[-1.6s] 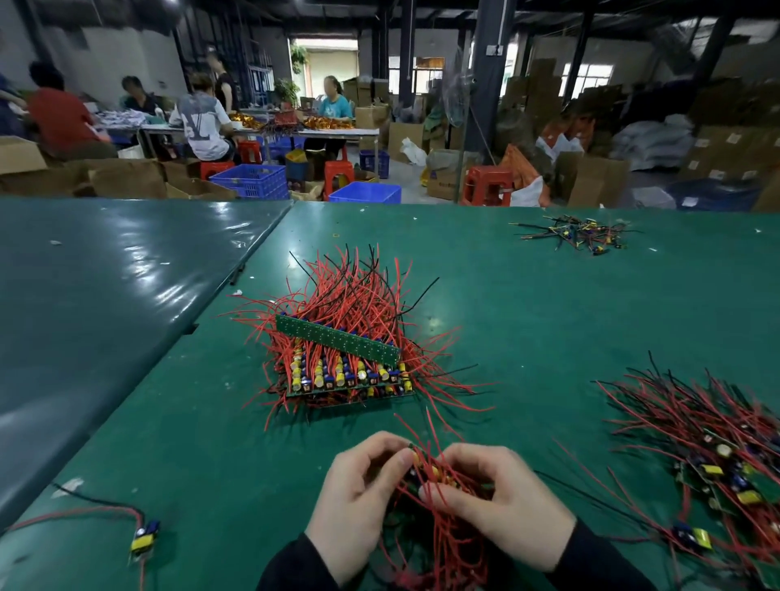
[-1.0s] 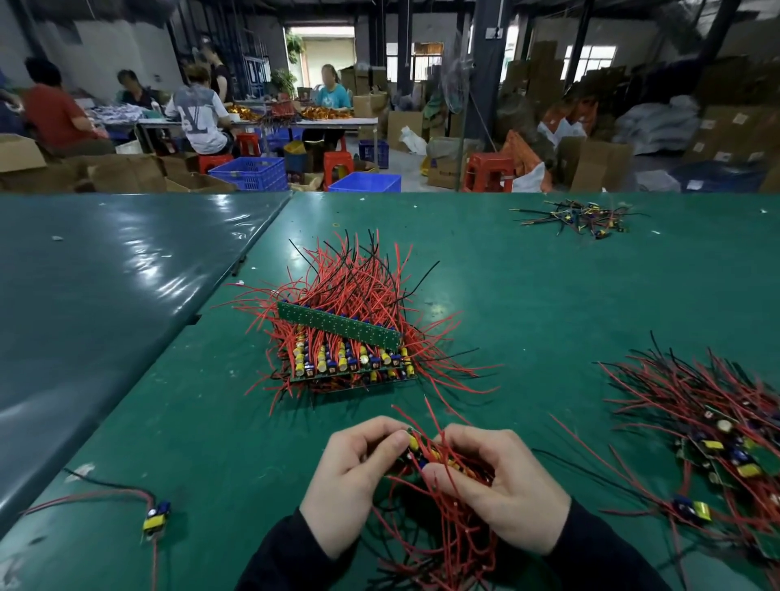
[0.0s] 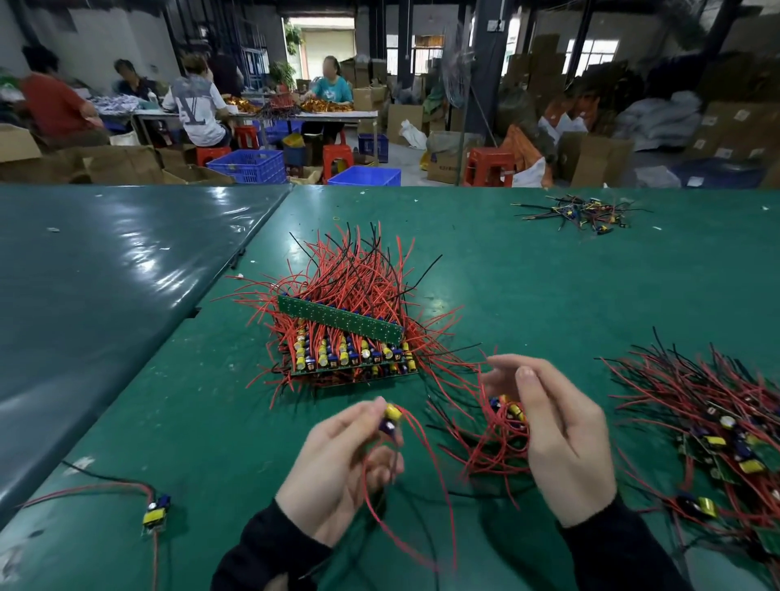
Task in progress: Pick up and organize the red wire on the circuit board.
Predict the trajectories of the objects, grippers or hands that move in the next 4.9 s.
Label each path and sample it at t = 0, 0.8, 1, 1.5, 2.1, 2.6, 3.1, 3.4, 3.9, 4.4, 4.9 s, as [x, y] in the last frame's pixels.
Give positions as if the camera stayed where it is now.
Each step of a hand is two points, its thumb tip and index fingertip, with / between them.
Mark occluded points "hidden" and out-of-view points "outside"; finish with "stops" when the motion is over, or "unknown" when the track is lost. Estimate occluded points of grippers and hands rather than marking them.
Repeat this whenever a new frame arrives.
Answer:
strip of small circuit boards with red wires: [518, 423] [532, 430] stops
small circuit board with red and black wires: [390, 419] [433, 411] [425, 420] [435, 452] [423, 479] [420, 472] [438, 485] [442, 489] [444, 491] [441, 516] [451, 530]
left hand: [390, 410]/[400, 422] [419, 452]/[423, 412] [417, 438]/[416, 392] [430, 447]/[435, 435] [427, 464]/[424, 428] [409, 433]/[404, 432] [427, 447]/[421, 435] [424, 457]/[425, 433] [404, 434]/[402, 409] [385, 417]/[389, 398] [382, 411]/[392, 412]
right hand: [521, 370]/[488, 369] [436, 436]/[433, 424] [430, 447]/[423, 436] [402, 467]/[402, 479] [395, 489]/[402, 519] [398, 478]/[424, 497] [415, 455]/[415, 493] [423, 459]/[418, 497] [417, 448]/[417, 491] [404, 477]/[418, 521] [403, 499]/[431, 540]

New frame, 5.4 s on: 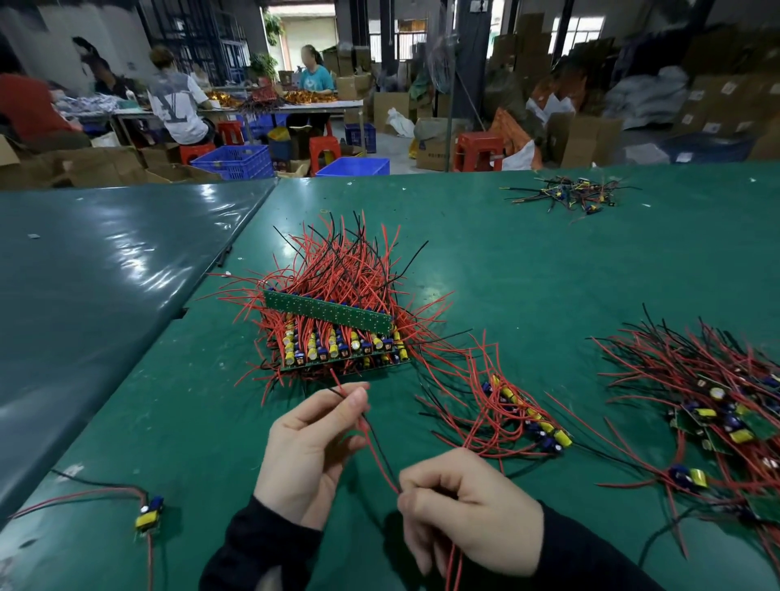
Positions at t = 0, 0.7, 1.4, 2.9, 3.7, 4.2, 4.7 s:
small circuit board with red and black wires: [444, 524] [434, 537] [452, 477] [434, 516] [438, 513] [453, 477] [445, 484]
left hand: [367, 403]/[371, 393] [368, 402]/[371, 397] [437, 450]/[440, 433] [391, 419]/[384, 427] [331, 381]/[344, 398] [343, 395]/[327, 418] [326, 375]/[384, 384]
right hand: [399, 497]/[427, 536] [394, 512]/[423, 547] [414, 444]/[437, 490] [399, 489]/[421, 525] [402, 495]/[431, 532] [419, 470]/[448, 497] [413, 449]/[432, 491]

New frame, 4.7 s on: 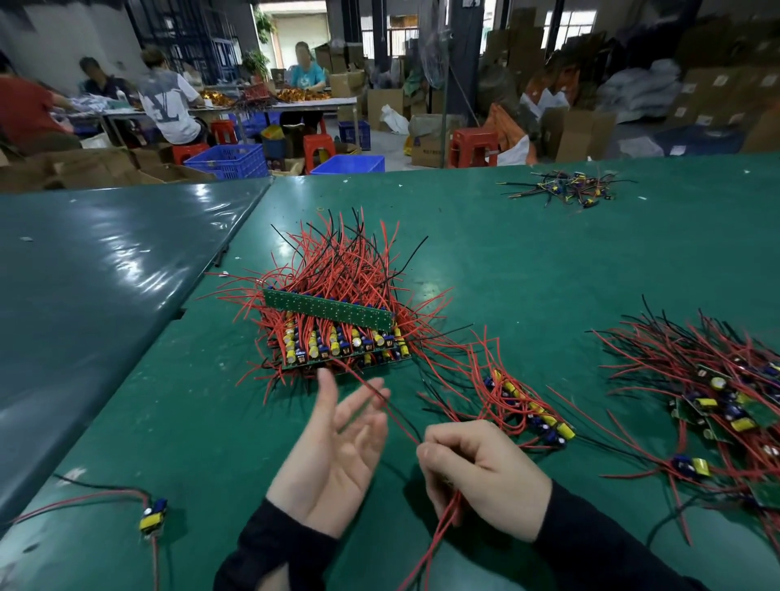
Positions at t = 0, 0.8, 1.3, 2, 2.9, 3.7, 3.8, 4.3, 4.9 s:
small circuit board with red and black wires: [451, 479] [433, 480] [443, 449] [472, 396] [474, 390] [483, 374] [482, 376] [486, 376] [465, 394]
left hand: [329, 373]/[387, 381] [388, 400]/[398, 426] [447, 467]/[468, 487] [440, 446]/[453, 476] [461, 462]/[447, 474] [470, 504]/[459, 490] [455, 485]/[449, 481] [398, 425]/[394, 431] [367, 396]/[380, 371]
right hand: [418, 445]/[438, 487] [398, 469]/[412, 486] [428, 433]/[417, 430] [467, 379]/[442, 395] [458, 431]/[447, 392] [466, 399]/[456, 371] [466, 400]/[456, 374] [459, 402]/[470, 369] [450, 415]/[446, 394]

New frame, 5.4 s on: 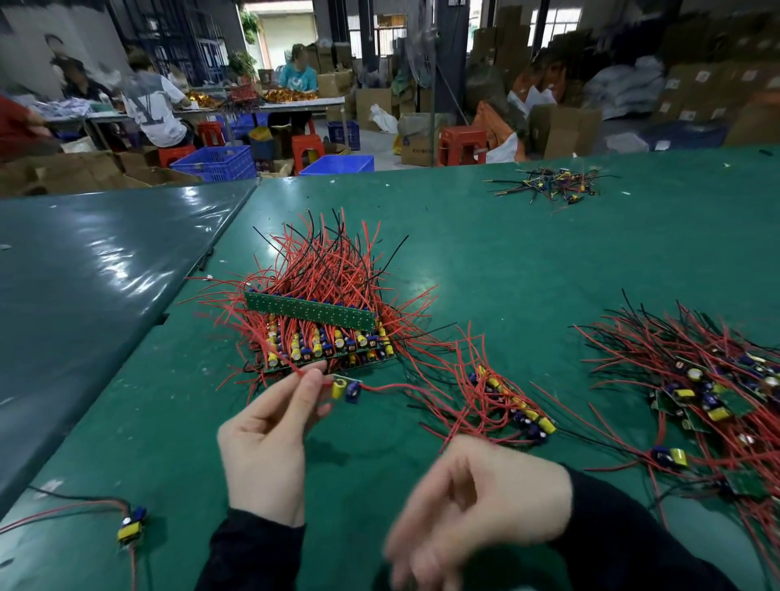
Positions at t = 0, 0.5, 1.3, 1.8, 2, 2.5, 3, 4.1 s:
small circuit board with red and black wires: [346, 390] [392, 452] [439, 488] [434, 466] [433, 462] [429, 460] [451, 481] [442, 482]
left hand: [315, 379]/[322, 364] [405, 421]/[406, 418] [415, 476]/[422, 440] [415, 427]/[413, 429] [412, 442]/[418, 426] [421, 445]/[415, 424] [413, 476]/[404, 452] [368, 402]/[369, 407]
right hand: [405, 549]/[384, 539] [375, 481]/[385, 450] [404, 455]/[400, 499] [409, 443]/[385, 469] [406, 458]/[384, 478] [400, 457]/[391, 474] [405, 450]/[424, 491] [399, 455]/[425, 492]

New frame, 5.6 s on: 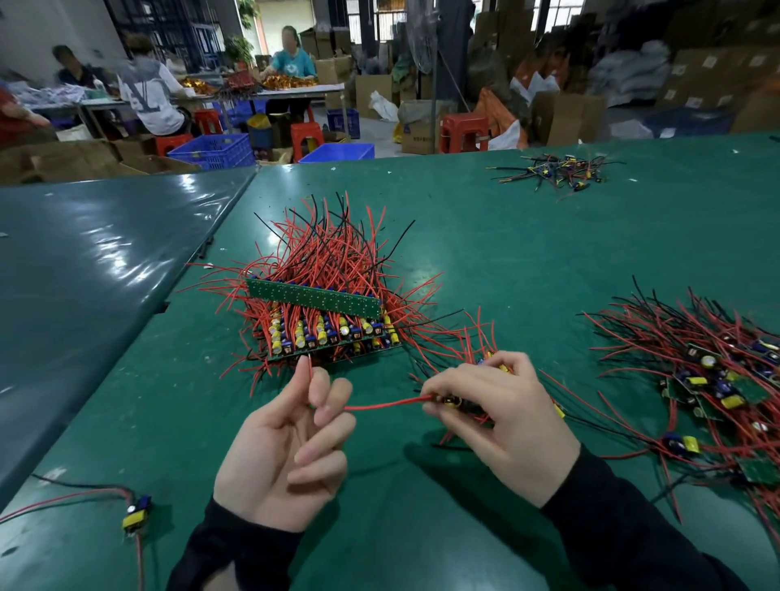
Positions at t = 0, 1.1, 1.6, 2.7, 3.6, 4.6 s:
small circuit board with red and black wires: [453, 401] [443, 428] [452, 419] [426, 489] [547, 443] hidden
left hand: [327, 351]/[331, 383] [414, 427]/[408, 470] [402, 414]/[409, 448] [311, 356]/[317, 378] [379, 391]/[399, 407] [404, 406]/[418, 430]
right hand: [430, 396]/[425, 398] [438, 424]/[415, 416] [432, 416]/[421, 409] [389, 469]/[409, 501] [579, 475]/[570, 489] [554, 312]/[529, 294]

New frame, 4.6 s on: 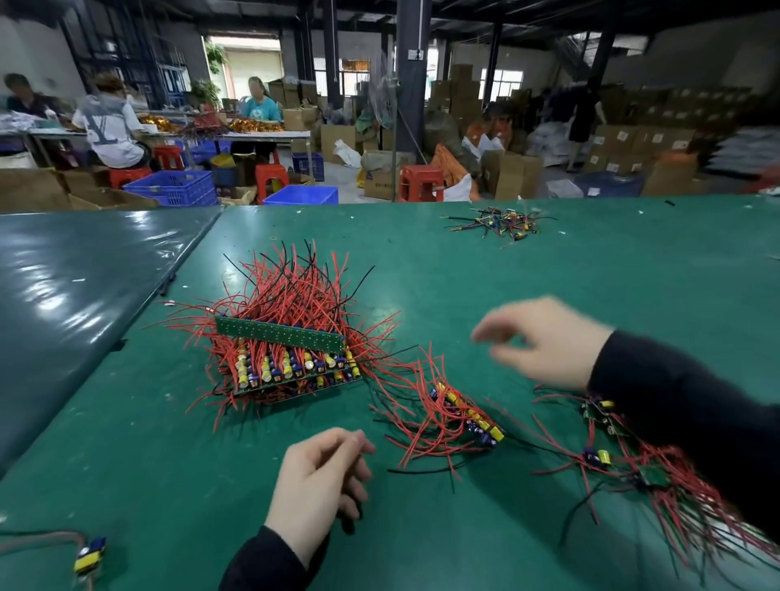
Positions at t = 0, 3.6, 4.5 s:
strip of small circuit boards with red wires: [467, 413] [391, 446] [446, 429]
small circuit board with red and black wires: hidden [367, 416] [208, 401]
left hand: [361, 436]/[374, 458] [345, 439]/[363, 432] [196, 396]/[224, 407]
right hand: [489, 348]/[469, 332] [383, 430]/[366, 437] [427, 410]/[454, 431]

